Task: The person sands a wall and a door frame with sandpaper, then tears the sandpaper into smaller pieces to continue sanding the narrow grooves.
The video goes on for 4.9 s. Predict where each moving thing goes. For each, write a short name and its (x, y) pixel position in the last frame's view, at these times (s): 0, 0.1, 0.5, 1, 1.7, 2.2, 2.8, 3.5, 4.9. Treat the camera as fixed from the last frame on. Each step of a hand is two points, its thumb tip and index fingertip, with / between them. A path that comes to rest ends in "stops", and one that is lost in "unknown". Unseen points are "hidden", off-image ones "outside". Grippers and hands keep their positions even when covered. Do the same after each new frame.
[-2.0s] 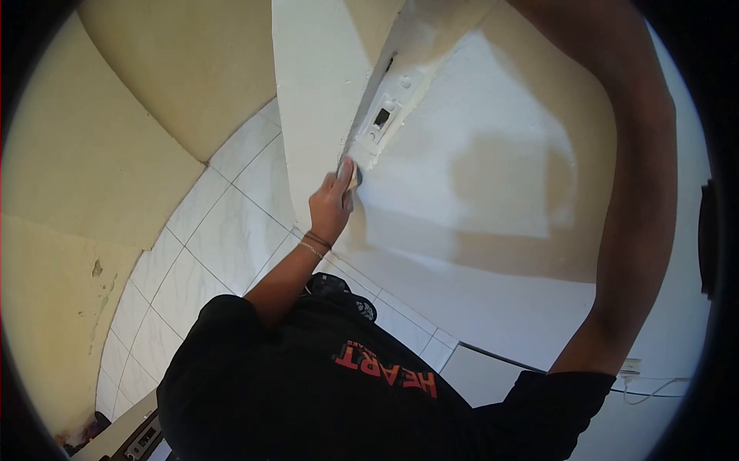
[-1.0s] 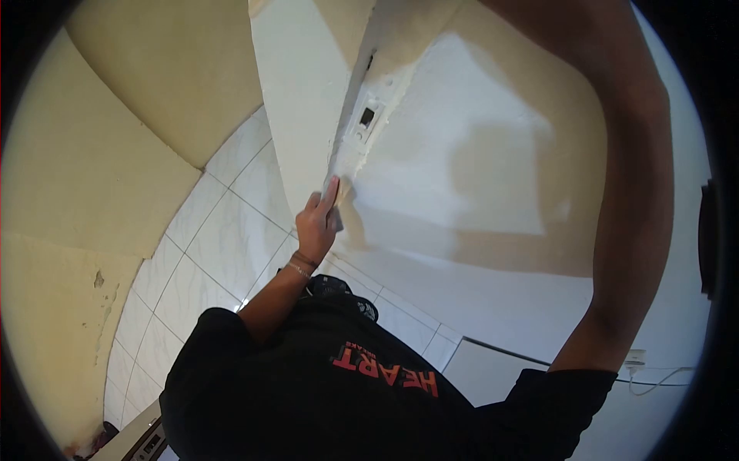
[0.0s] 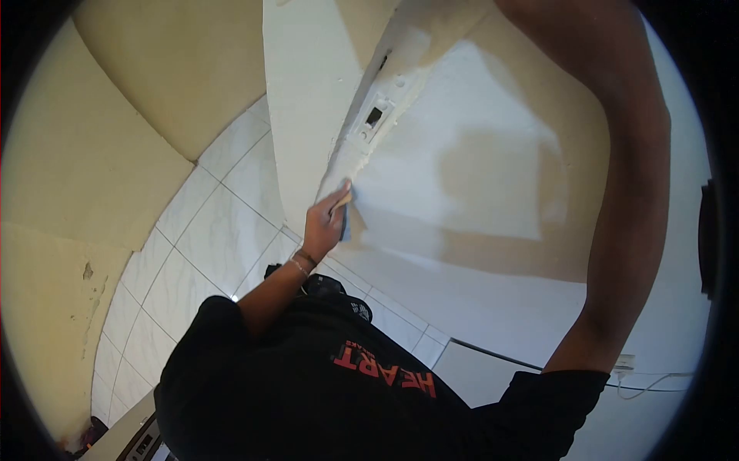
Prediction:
small folded grey sandpaper piece: (344, 212) (335, 214) (404, 80) (395, 124) (398, 102) (371, 131) (362, 128) (289, 170) (304, 192)
larger grey sandpaper sheet with tan printed back: hidden outside outside outside outside outside outside (381, 160) (428, 156)
left hand: (338, 206)/(347, 183) (330, 209)/(341, 188) (409, 87)/(414, 39) (406, 126)/(388, 106) (392, 105)/(390, 67) (353, 124)/(380, 75) (346, 113)/(356, 67) (294, 150)/(295, 145) (317, 171)/(326, 168)

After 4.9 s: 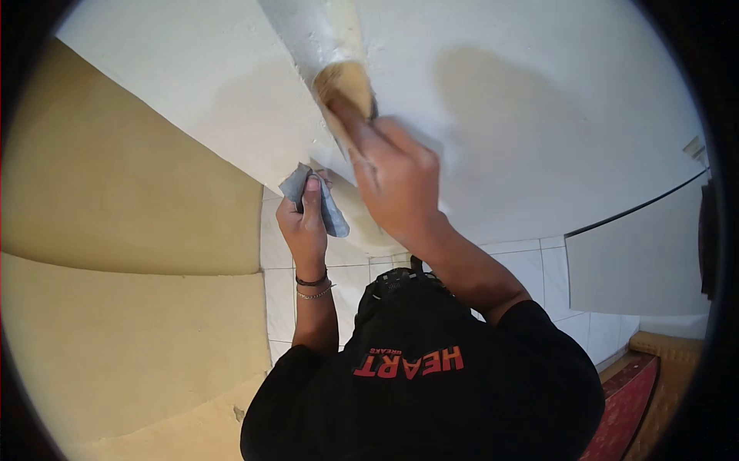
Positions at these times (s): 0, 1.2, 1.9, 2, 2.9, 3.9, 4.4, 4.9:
small folded grey sandpaper piece: (320, 201) (318, 204) (325, 216) (325, 217) (319, 204) (325, 206) (320, 196) (319, 192)
larger grey sandpaper sheet with tan printed back: (346, 98) (346, 187) (353, 206) (358, 210) (393, 176) (401, 186) (392, 160) (387, 119)
left hand: (312, 179)/(321, 173) (314, 189)/(329, 194) (312, 196)/(321, 195) (315, 200)/(325, 201) (308, 182)/(323, 189) (313, 183)/(326, 193) (306, 176)/(319, 185) (307, 171)/(320, 180)
right hand: (360, 149)/(340, 103) (366, 204)/(343, 170) (375, 212)/(348, 180) (374, 227)/(353, 200) (383, 154)/(393, 165) (397, 156)/(421, 177) (389, 124)/(408, 156) (373, 90)/(381, 110)

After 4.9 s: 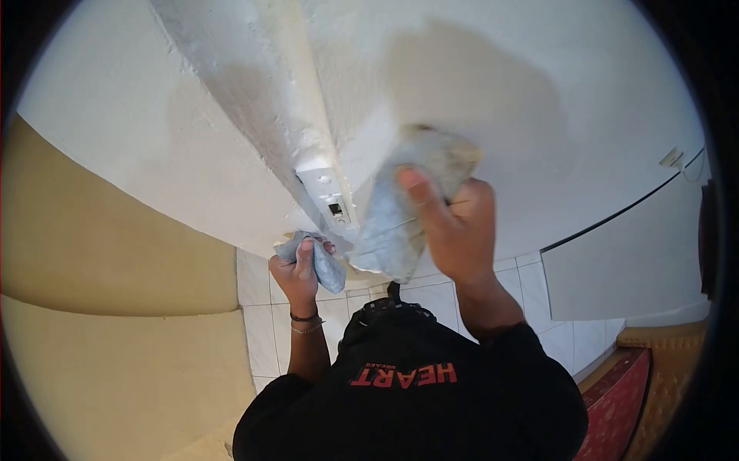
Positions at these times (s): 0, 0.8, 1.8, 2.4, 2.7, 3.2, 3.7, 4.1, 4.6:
small folded grey sandpaper piece: (319, 256) (317, 254) (292, 255) (287, 258) (286, 258) (262, 319) (293, 308) (334, 330) (314, 313)
larger grey sandpaper sheet with tan printed back: (410, 202) (338, 189) (226, 112) (227, 151) (220, 168) (293, 248) (312, 274) (346, 244) (331, 205)
left hand: (306, 237)/(317, 240) (307, 235)/(316, 238) (314, 244)/(313, 258) (316, 250)/(311, 260) (313, 253)/(311, 260) (224, 313)/(256, 284) (289, 315)/(304, 285) (354, 340)/(345, 310) (314, 299)/(313, 286)
right hand: (399, 172)/(398, 185) (344, 128)/(365, 152) (286, 181)/(238, 87) (285, 205)/(239, 119) (283, 214)/(234, 137) (332, 261)/(292, 224) (333, 289)/(301, 276) (362, 235)/(332, 221) (324, 221)/(315, 195)

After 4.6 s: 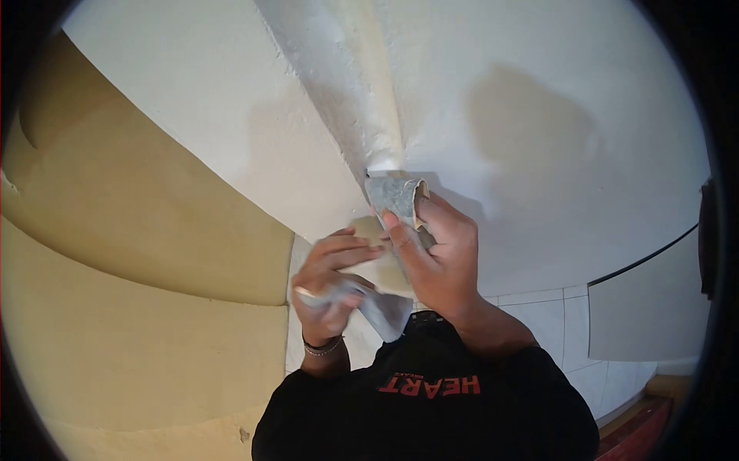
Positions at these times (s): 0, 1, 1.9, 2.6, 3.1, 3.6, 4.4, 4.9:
small folded grey sandpaper piece: (367, 304) (352, 233) (349, 232) (348, 234) (348, 234) (349, 232) (367, 235) (366, 235)
larger grey sandpaper sheet with tan printed back: (397, 205) (372, 154) (368, 132) (368, 138) (367, 138) (372, 146) (403, 158) (405, 171)
left hand: (370, 290)/(369, 280) (338, 214)/(347, 227) (337, 217)/(347, 225) (334, 219)/(344, 229) (332, 216)/(345, 225) (338, 216)/(346, 225) (350, 218)/(358, 229) (351, 216)/(358, 230)
right hand: (389, 219)/(383, 194) (386, 186)/(369, 170) (385, 173)/(368, 152) (381, 173)/(363, 149) (374, 166)/(359, 146) (382, 178)/(367, 150) (412, 192)/(401, 178) (410, 198)/(401, 189)

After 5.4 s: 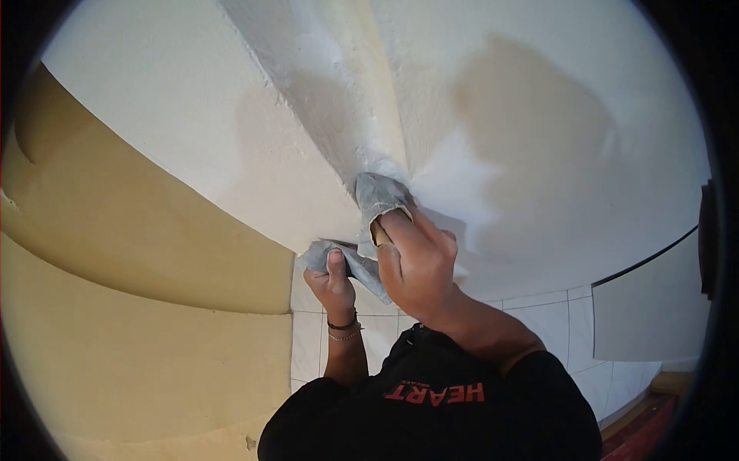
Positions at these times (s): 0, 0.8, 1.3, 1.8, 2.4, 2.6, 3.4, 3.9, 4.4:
small folded grey sandpaper piece: (350, 264) (352, 264) (355, 263) (358, 263) (363, 258) (314, 275) (322, 272) (305, 267) (312, 277)
larger grey sandpaper sheet with tan printed back: (380, 203) (369, 178) (369, 173) (375, 166) (415, 226) (350, 251) (331, 254) (316, 265) (330, 273)
left hand: (330, 248)/(341, 257) (334, 248)/(344, 257) (338, 248)/(348, 254) (342, 248)/(350, 256) (346, 241)/(344, 234) (300, 260)/(301, 251) (310, 261)/(308, 250) (310, 259)/(307, 252) (299, 267)/(316, 262)
right hand: (390, 230)/(375, 213) (387, 218)/(364, 185) (385, 216)/(364, 185) (390, 213)/(370, 181) (414, 231)/(415, 218) (342, 255)/(342, 231) (314, 250)/(320, 243) (302, 250)/(301, 255) (317, 260)/(317, 255)

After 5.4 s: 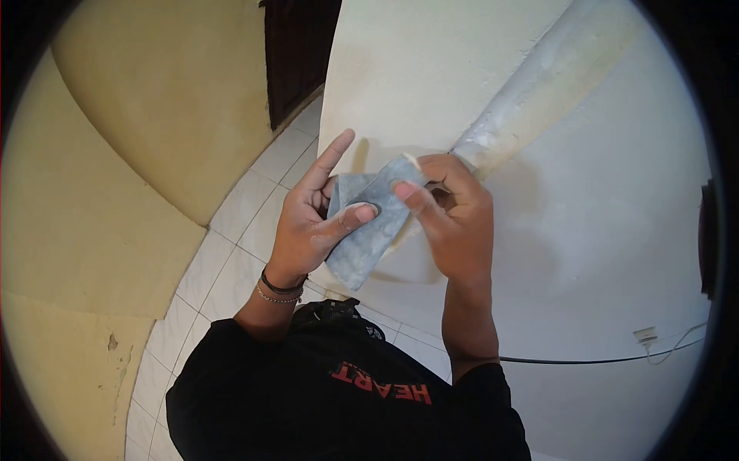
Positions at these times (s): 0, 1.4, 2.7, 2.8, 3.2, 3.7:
small folded grey sandpaper piece: (369, 219) (368, 80) (361, 38) (359, 41) (342, 35) hidden
larger grey sandpaper sheet with tan printed back: (402, 233) outside outside outside outside outside
left hand: (375, 204)/(345, 137) (370, 55)/(343, 56) (375, 68)/(367, 35) (370, 59)/(359, 27) (352, 55)/(340, 25) (377, 101)/(374, 70)
right hand: (400, 187)/(412, 179) outside outside outside outside outside

